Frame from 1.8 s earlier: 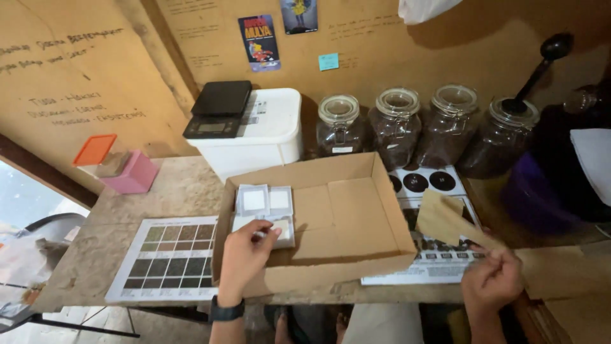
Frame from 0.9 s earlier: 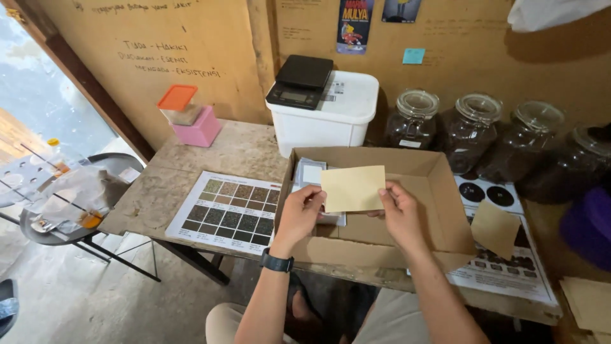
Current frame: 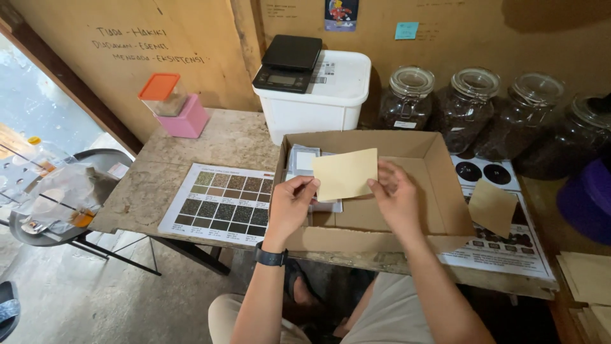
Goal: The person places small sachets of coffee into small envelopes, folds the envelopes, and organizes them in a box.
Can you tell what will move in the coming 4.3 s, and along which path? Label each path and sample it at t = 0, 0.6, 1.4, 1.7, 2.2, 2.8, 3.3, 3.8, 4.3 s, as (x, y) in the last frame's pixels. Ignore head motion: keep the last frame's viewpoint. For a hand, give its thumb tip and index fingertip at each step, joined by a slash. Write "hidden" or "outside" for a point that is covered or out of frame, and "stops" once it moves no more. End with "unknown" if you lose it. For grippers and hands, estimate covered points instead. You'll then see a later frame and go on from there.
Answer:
kraft paper envelope: (345, 175) (327, 165) (317, 172) (314, 179) (308, 190) (307, 210) (302, 220) (285, 238) (230, 256)
left hand: (314, 181)/(320, 182) (328, 187)/(330, 186) (332, 192)/(333, 189) (334, 193)/(331, 192) (331, 199)/(331, 200) (287, 197)/(290, 174) (289, 211)/(288, 178) (263, 233)/(266, 201) (199, 255)/(211, 232)
right hand: (371, 181)/(380, 164) (331, 198)/(335, 180) (332, 201)/(334, 183) (345, 190)/(344, 190) (348, 205)/(336, 195) (336, 233)/(330, 229) (324, 251)/(313, 241) (301, 272)/(303, 260) (309, 221)/(304, 222)

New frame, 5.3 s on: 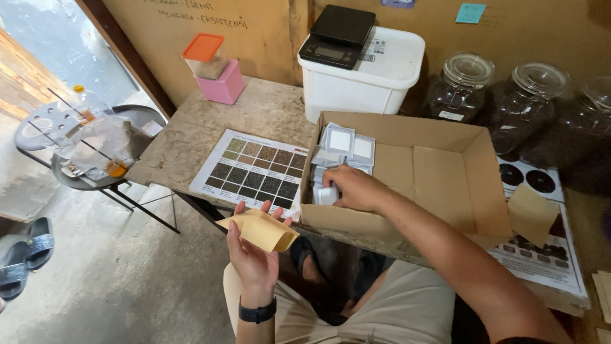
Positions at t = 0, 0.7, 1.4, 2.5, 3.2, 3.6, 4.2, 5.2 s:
kraft paper envelope: (259, 230) (273, 207) (295, 220) (298, 226) (330, 236) (396, 232) (469, 291) outside
white drip coffee sachet: (326, 194) (334, 205) (338, 223) (332, 239) hidden hidden hidden hidden
left hand: (231, 223)/(243, 203) (238, 211)/(244, 196) (266, 222)/(260, 201) (265, 221)/(274, 206) (299, 229)/(311, 204) (369, 249)/(353, 258) (418, 293)/(406, 286) (462, 277)/(458, 280)
right hand: (334, 207)/(328, 190) (339, 208)/(331, 207) (346, 225)/(347, 226) (343, 235)/(334, 233) (344, 252)/(340, 231) (413, 244)/(422, 232) (477, 283)/(482, 271) outside

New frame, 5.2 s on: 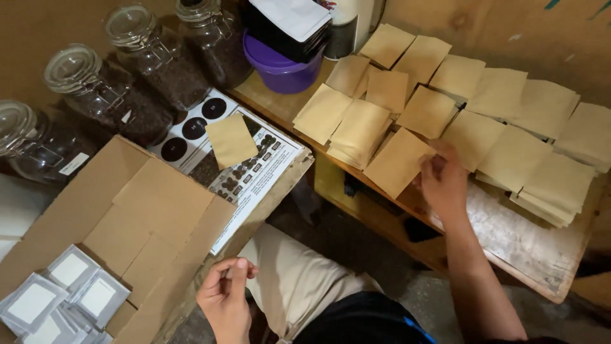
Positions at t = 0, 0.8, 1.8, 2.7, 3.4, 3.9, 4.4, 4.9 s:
kraft paper envelope: (231, 140) (231, 140) (190, 141) outside outside outside outside outside
left hand: (241, 261)/(244, 264) (213, 282)/(216, 283) (154, 314)/(160, 313) outside outside outside outside outside
right hand: (424, 159)/(432, 144) (287, 174)/(287, 162) (228, 134)/(223, 127) outside outside outside outside outside

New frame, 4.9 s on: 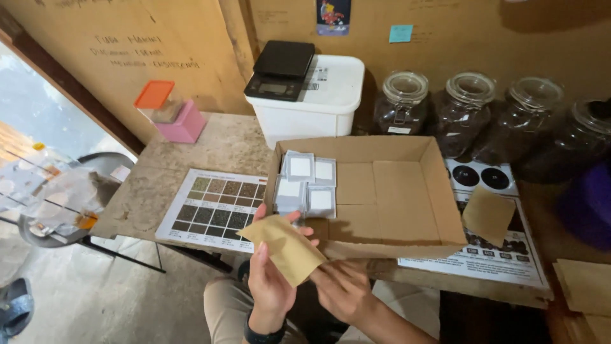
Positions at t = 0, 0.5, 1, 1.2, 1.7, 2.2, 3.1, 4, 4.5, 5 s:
kraft paper envelope: (284, 248) (263, 243) (220, 244) (217, 248) (216, 249) (220, 233) (246, 209) (249, 212) (256, 214) (262, 221)
white drip coffee sachet: (290, 227) (290, 227) (290, 227) (290, 227) (283, 224) (291, 209) (282, 224) (287, 220) (283, 224) (283, 235)
left hand: (263, 243)/(265, 207) (248, 233)/(246, 197) (194, 238)/(202, 220) (179, 243)/(201, 224) (178, 239)/(201, 225) (173, 222)/(201, 214) (201, 197)/(229, 193) (216, 200)/(230, 192) (228, 200)/(240, 195) (239, 201)/(266, 199)
right hand: (319, 275)/(309, 268) (286, 273)/(286, 277) (290, 235)/(283, 236) (298, 223)/(294, 227) (291, 233)/(281, 234) (290, 206)/(285, 200) (298, 217)/(299, 220) (306, 211)/(300, 219) (294, 227)/(290, 222) (283, 237)/(282, 231)

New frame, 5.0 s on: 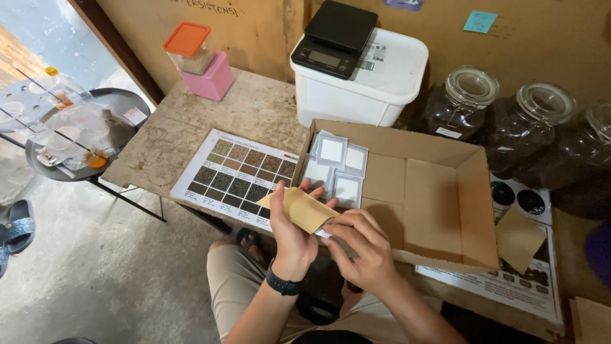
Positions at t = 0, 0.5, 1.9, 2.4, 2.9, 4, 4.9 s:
kraft paper envelope: (300, 209) (304, 209) (357, 222) (423, 256) (476, 335) outside outside
left hand: (280, 184)/(306, 185) (282, 186)/(291, 184) (353, 216)/(362, 208) (420, 299)/(420, 259) (454, 321)/(444, 314) (425, 271)/(425, 273) (409, 255)/(411, 255)
right hand: (327, 235)/(326, 228) (332, 233)/(334, 228) (387, 247)/(399, 222) (438, 269)/(436, 262) outside/(514, 336) outside (567, 334)/(592, 338)

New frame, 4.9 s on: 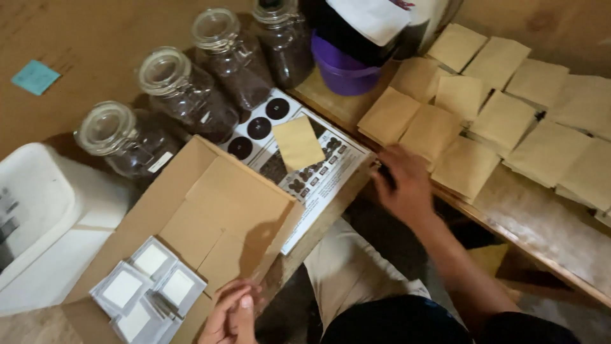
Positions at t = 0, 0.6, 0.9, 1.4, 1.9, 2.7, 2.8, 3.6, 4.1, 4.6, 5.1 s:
kraft paper envelope: (299, 143) (299, 144) (299, 145) (207, 234) (161, 275) (144, 305) (143, 305) outside (143, 317) (148, 343) (154, 336)
left hand: (246, 298)/(251, 288) (188, 287)/(184, 285) (198, 287)/(189, 285) (152, 326)/(164, 297) (152, 319)/(161, 317) (164, 326)/(164, 318) (163, 327)/(164, 317) outside outside/(108, 337) outside/(77, 342) outside
right hand: (373, 172)/(379, 159) (318, 155)/(317, 151) (319, 155)/(319, 150) (224, 222)/(224, 214) (186, 273)/(179, 258) (186, 328)/(170, 303) (186, 327)/(169, 303) (176, 342)/(161, 337) (180, 319)/(170, 324) (192, 343)/(177, 342) outside/(171, 339)

